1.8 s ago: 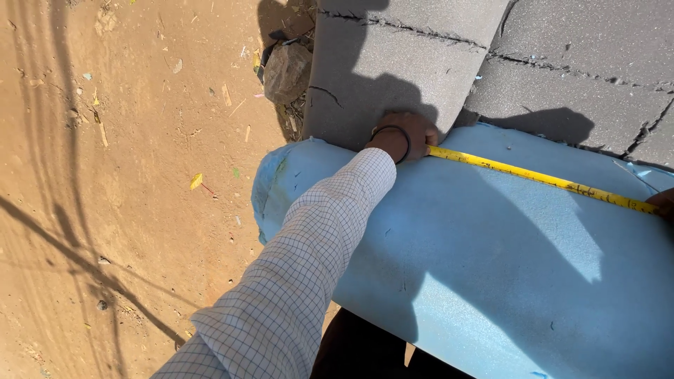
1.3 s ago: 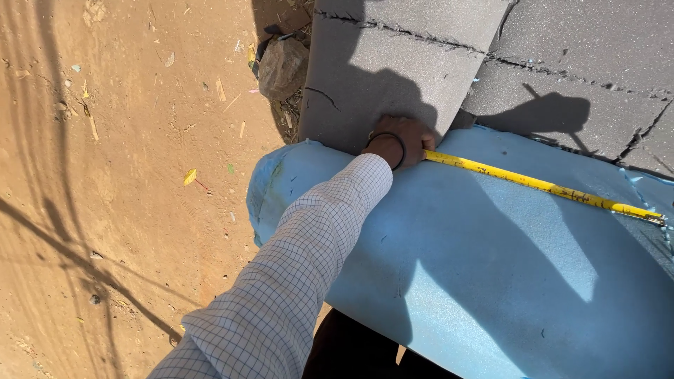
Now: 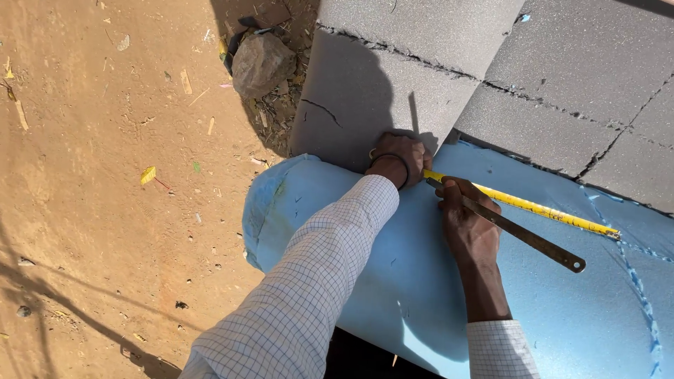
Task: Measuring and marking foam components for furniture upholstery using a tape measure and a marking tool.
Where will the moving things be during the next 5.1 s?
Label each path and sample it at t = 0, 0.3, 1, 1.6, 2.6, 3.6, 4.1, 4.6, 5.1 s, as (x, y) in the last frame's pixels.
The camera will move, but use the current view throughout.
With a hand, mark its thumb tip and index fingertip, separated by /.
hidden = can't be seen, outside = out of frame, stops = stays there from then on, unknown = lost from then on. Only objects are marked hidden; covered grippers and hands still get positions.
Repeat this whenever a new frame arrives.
yellow tape measure: (505, 198) (505, 198) (508, 200) (501, 196) (486, 129) (320, 153) (328, 147) (360, 118) (351, 103)
hacksaw blade: (505, 224) (504, 211) (510, 225) (524, 261) (481, 335) (477, 321) (475, 315) (479, 307) (467, 310)
left hand: (423, 171)/(417, 169) (423, 170)/(417, 165) (422, 171)/(424, 174) (422, 169)/(422, 168) (350, 162)/(358, 156) (282, 182)/(285, 177) (284, 180)/(287, 175) (285, 180)/(287, 175) (276, 183)/(281, 173)
right hand: (453, 177)/(443, 181) (447, 175)/(438, 178) (452, 186)/(440, 186) (450, 204)/(436, 203) (477, 278)/(479, 245) (449, 296)/(456, 257) (451, 288)/(458, 249) (462, 275)/(463, 246) (456, 272)/(461, 240)

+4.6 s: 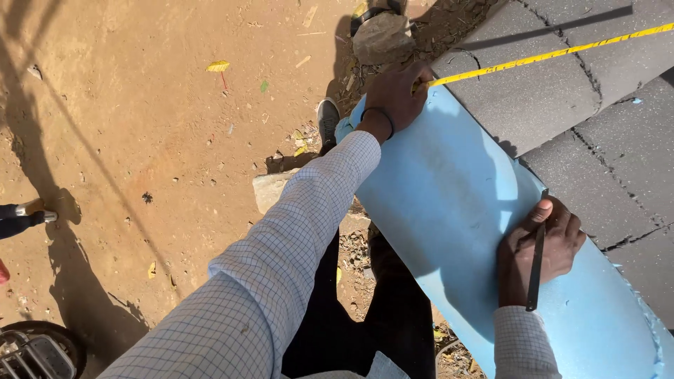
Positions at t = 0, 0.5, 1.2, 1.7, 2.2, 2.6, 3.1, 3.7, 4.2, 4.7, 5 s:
yellow tape measure: (532, 59) (529, 46) (475, 64) (454, 84) (453, 99) (453, 108) (453, 116) (452, 120) (455, 118) (455, 113) (461, 109)
hacksaw blade: (538, 251) (531, 244) (544, 238) (538, 114) (524, 123) (519, 131) (515, 140) (513, 143) (517, 136) (521, 131) (527, 130)
left hand: (423, 84)/(428, 81) (418, 80)/(420, 80) (400, 34)/(390, 38) (409, 48)/(403, 52) (429, 73)/(431, 72) (428, 74)/(426, 79) (420, 76)/(425, 82) (423, 85)/(421, 82) (426, 90)/(420, 91) (429, 87)/(423, 90) (432, 77)/(426, 81)
right hand: (552, 206)/(546, 200) (551, 198)/(548, 194) (569, 190)/(551, 198) (542, 150)/(538, 146) (523, 154)/(516, 151) (520, 163)/(508, 170) (514, 172)/(506, 175) (511, 174)/(505, 179) (519, 168)/(510, 171) (519, 164)/(510, 167) (531, 162)/(517, 166)

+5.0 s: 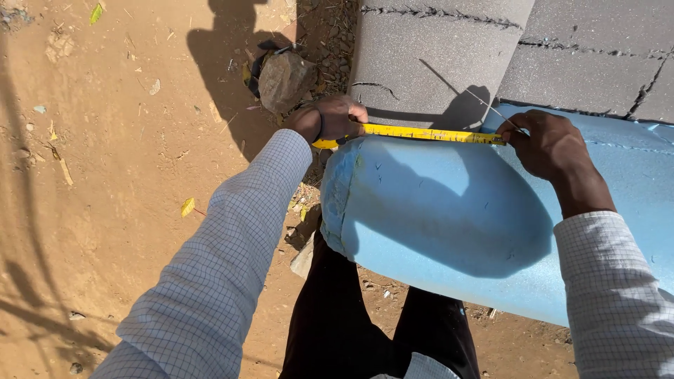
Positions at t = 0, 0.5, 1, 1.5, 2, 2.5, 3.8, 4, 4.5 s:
yellow tape measure: (411, 133) (405, 196) (408, 195) (402, 189) (403, 191) (403, 204) (398, 252) (398, 250) (401, 247)
hacksaw blade: (482, 102) (499, 172) (552, 281) (519, 343) outside (525, 377) outside outside (480, 367)
left hand: (364, 130)/(362, 134) (338, 183)/(343, 184) (339, 184)/(343, 185) (341, 181)/(342, 181) (341, 182)/(341, 181) (333, 192)/(338, 193) (334, 245)/(340, 245) (336, 241)/(341, 243) (340, 238)/(343, 240)
right hand: (511, 130)/(500, 138) (506, 214)/(502, 199) (545, 290)/(534, 291) (523, 347)/(518, 292) outside/(514, 328) outside/(529, 340) outside outside (472, 364)/(485, 365)

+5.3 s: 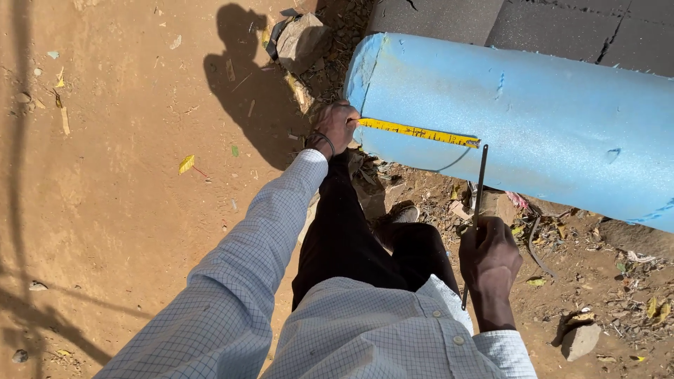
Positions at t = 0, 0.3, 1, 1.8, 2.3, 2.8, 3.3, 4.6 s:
yellow tape measure: (409, 131) (409, 131) (406, 130) (400, 80) (456, 53) (466, 32) (462, 36) (454, 39)
hacksaw blade: (475, 226) (474, 219) (470, 233) (468, 234) (476, 226) (500, 160) (471, 235) (447, 239)
left hand: (358, 121)/(358, 121) (354, 122)/(355, 123) (352, 121)/(354, 121) (355, 114)/(358, 112) (427, 76)/(425, 78) (429, 72)/(427, 74) (427, 72)/(424, 72) (426, 67)/(424, 67)
right hand: (474, 232)/(475, 229) (476, 228)/(475, 225) (472, 241)/(471, 231) (475, 234)/(470, 223) (480, 222)/(481, 217) (505, 161)/(502, 156) (474, 237)/(472, 238) (446, 240)/(451, 242)

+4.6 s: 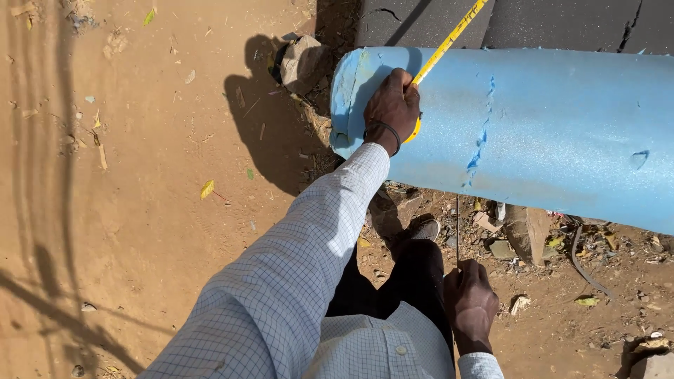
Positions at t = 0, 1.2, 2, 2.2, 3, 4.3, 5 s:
yellow tape measure: (438, 54) (440, 54) (451, 36) (443, 17) outside (452, 0) outside
hacksaw blade: (457, 268) (462, 264) (553, 74) (627, 15) outside outside (570, 16)
left hand: (411, 87)/(409, 86) (414, 84)/(410, 86) (408, 86)/(407, 90) (407, 78)/(406, 83) (414, 63)/(413, 66) (419, 63)/(417, 68) (419, 61)/(417, 67)
right hand: (455, 269)/(462, 271) (463, 273)/(468, 261) (551, 77)/(564, 48) (613, 6)/outside outside/(523, 16) outside/(510, 16) (529, 6)/(512, 19)

